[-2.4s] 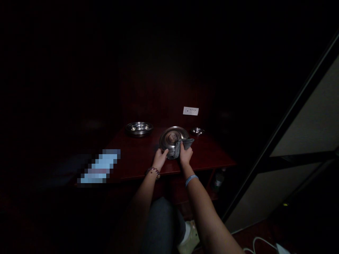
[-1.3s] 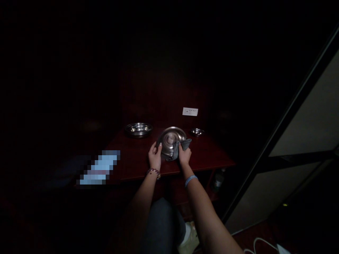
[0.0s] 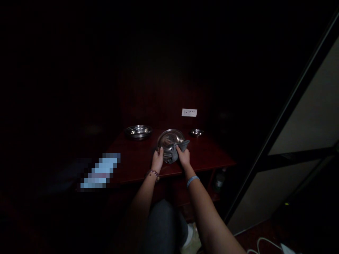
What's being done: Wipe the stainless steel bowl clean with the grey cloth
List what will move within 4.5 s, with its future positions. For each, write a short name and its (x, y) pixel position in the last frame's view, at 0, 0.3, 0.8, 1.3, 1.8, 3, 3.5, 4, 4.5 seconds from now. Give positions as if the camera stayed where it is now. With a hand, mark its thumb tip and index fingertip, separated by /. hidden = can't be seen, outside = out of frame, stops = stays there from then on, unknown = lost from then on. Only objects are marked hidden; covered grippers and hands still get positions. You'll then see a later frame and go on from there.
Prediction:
grey cloth: (177, 150) (178, 149) (179, 149) (184, 147) (178, 149) (176, 147) (177, 148) (180, 147) (178, 149)
left hand: (163, 147)/(164, 145) (162, 146)/(162, 143) (164, 149)/(163, 146) (160, 147)/(159, 145) (162, 147)/(163, 145) (169, 152)/(163, 145) (167, 150)/(164, 146) (166, 147)/(164, 145) (170, 151)/(169, 147)
right hand: (177, 146)/(176, 147) (178, 146)/(177, 147) (179, 145)/(178, 146) (184, 143)/(181, 146) (175, 148)/(176, 148) (171, 149)/(180, 145) (173, 147)/(176, 150) (177, 146)/(180, 146) (176, 146)/(177, 146)

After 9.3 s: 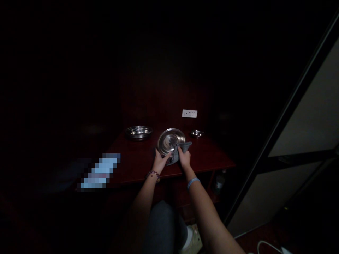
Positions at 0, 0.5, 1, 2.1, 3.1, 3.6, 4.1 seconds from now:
left hand: (171, 153)/(163, 145) (170, 153)/(164, 146) (165, 150)/(159, 143) (164, 149)/(161, 144) (170, 152)/(163, 145) (163, 149)/(157, 145) (169, 151)/(164, 147)

